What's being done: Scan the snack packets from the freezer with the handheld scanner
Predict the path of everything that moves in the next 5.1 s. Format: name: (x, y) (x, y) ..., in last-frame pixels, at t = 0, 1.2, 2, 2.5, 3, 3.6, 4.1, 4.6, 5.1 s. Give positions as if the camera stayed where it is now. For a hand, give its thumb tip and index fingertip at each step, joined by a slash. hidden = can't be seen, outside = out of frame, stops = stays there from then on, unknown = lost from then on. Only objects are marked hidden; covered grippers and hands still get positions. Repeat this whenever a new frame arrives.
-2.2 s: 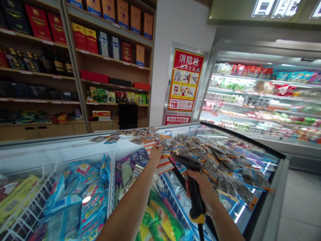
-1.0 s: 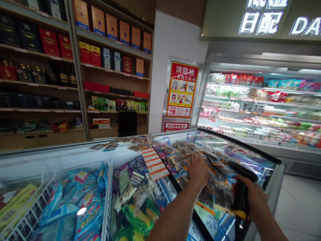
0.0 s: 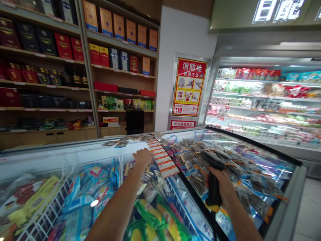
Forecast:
black and yellow handheld barcode scanner: (214, 178) (194, 195) (196, 192) (249, 188) (265, 197) (217, 181) (207, 181) (207, 188) (202, 191)
small clear snack packet with orange edge: hidden (163, 150) (163, 151) (189, 150) (202, 155) hidden hidden hidden hidden
small clear snack packet with orange edge: hidden (135, 169) (135, 169) (135, 169) (135, 169) (137, 165) (155, 165) (173, 164) (174, 150)
left hand: (153, 156)/(148, 155) (162, 148)/(163, 148) (162, 148)/(162, 148) (188, 146)/(188, 145) (214, 161)/(209, 151) (145, 163)/(142, 162) (163, 155)/(163, 150) (174, 162)/(169, 155) (173, 147)/(173, 147)
right hand: (209, 168)/(208, 172) (189, 178)/(188, 184) (190, 177)/(188, 184) (241, 174)/(242, 182) (257, 181)/(255, 187) (211, 170)/(212, 176) (202, 168)/(203, 178) (200, 173)/(202, 182) (197, 177)/(195, 183)

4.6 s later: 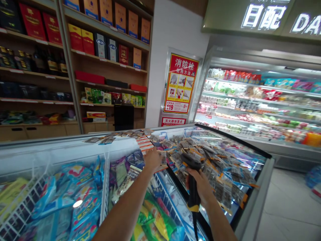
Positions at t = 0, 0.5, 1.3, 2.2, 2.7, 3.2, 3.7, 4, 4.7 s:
black and yellow handheld barcode scanner: (193, 181) (188, 184) (187, 190) (219, 181) (223, 182) (227, 182) (207, 173) (200, 174) (182, 176)
small clear snack packet with orange edge: (161, 159) (163, 146) (163, 146) (170, 146) (195, 150) hidden hidden hidden hidden
small clear snack packet with orange edge: hidden hidden hidden hidden hidden hidden (149, 133) (155, 134) (158, 139)
left hand: (162, 157)/(158, 151) (162, 143)/(162, 143) (163, 142)/(163, 141) (170, 143)/(171, 142) (206, 152)/(203, 146) (165, 141)/(163, 138) (154, 139)/(152, 138) (153, 139)/(153, 139) (158, 147)/(158, 145)
right hand: (187, 168)/(188, 175) (184, 171)/(182, 177) (183, 175)/(179, 181) (214, 169)/(215, 176) unknown

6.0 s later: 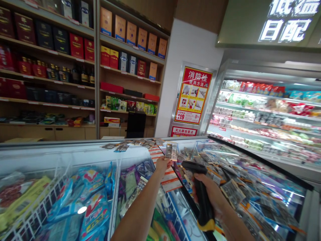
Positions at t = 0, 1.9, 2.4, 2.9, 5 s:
black and yellow handheld barcode scanner: (201, 191) (270, 206) (264, 202) (261, 198) hidden
bunch of clear and orange snack packets: (130, 144) (129, 144) (123, 153) (142, 148) (125, 165)
left hand: (170, 160)/(170, 157) (136, 144)/(134, 140) (119, 163)/(117, 165) (147, 159)/(145, 154) (158, 164)/(153, 155)
right hand: (195, 174)/(193, 182) (259, 193)/(261, 200) (254, 191)/(253, 200) (249, 177)/(248, 183) unknown

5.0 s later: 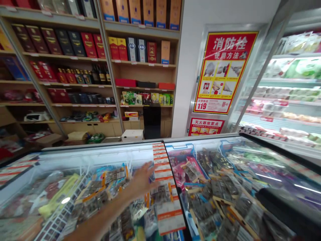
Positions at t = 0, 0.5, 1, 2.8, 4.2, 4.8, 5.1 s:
bunch of clear and orange snack packets: (111, 197) (103, 214) (81, 237) stops
small clear snack packet with orange edge: (160, 194) (160, 194) (172, 199) outside (169, 177) (168, 174) (168, 173)
left hand: (158, 187)/(156, 169) (147, 212)/(151, 198) (167, 205)/(172, 200) outside (165, 180)/(167, 178) (165, 179)/(167, 174) (164, 179)/(166, 174)

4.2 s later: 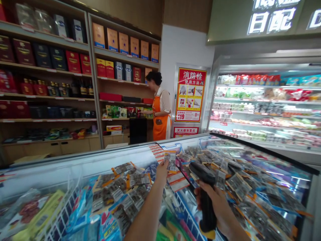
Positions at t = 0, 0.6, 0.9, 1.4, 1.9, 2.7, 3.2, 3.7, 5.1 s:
black and yellow handheld barcode scanner: (206, 194) (206, 211) (209, 208) (208, 212) (243, 214) (299, 220) (253, 206) (245, 206) (232, 201)
small clear snack packet with orange edge: (170, 161) (169, 160) (169, 159) (169, 159) (171, 160) (189, 159) hidden hidden hidden
left hand: (169, 159)/(169, 160) (169, 159)/(168, 158) (168, 159)/(168, 158) (168, 159)/(168, 158) (169, 158)/(170, 159) (195, 160)/(194, 156) (151, 171)/(150, 165) (161, 187)/(159, 176) (171, 172)/(173, 168)
right hand: (199, 181)/(198, 187) (197, 195)/(195, 203) (202, 192)/(199, 200) (201, 194)/(199, 206) (232, 189)/(231, 201) (284, 195)/(279, 199) (243, 189)/(242, 192) (234, 188)/(234, 192) (223, 184)/(222, 190)

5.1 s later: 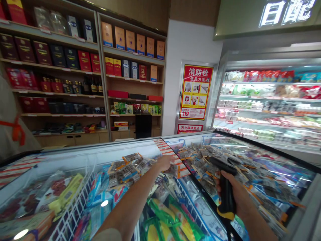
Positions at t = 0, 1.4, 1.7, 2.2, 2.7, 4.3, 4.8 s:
black and yellow handheld barcode scanner: (225, 185) (202, 190) (203, 193) (200, 194) (199, 192) (217, 185) (258, 181)
small clear snack packet with orange edge: (171, 170) (167, 152) (172, 151) (170, 152) (169, 152) (172, 149) (193, 153)
left hand: (174, 162)/(176, 159) (165, 154)/(166, 152) (171, 154)/(171, 152) (171, 155)/(170, 153) (169, 153)/(169, 152) (172, 152)/(170, 149) (194, 156)/(192, 149)
right hand: (219, 171)/(218, 177) (198, 174)/(196, 178) (198, 178)/(196, 184) (195, 180)/(194, 187) (194, 180)/(192, 185) (211, 171)/(211, 179) (250, 167)/(248, 171)

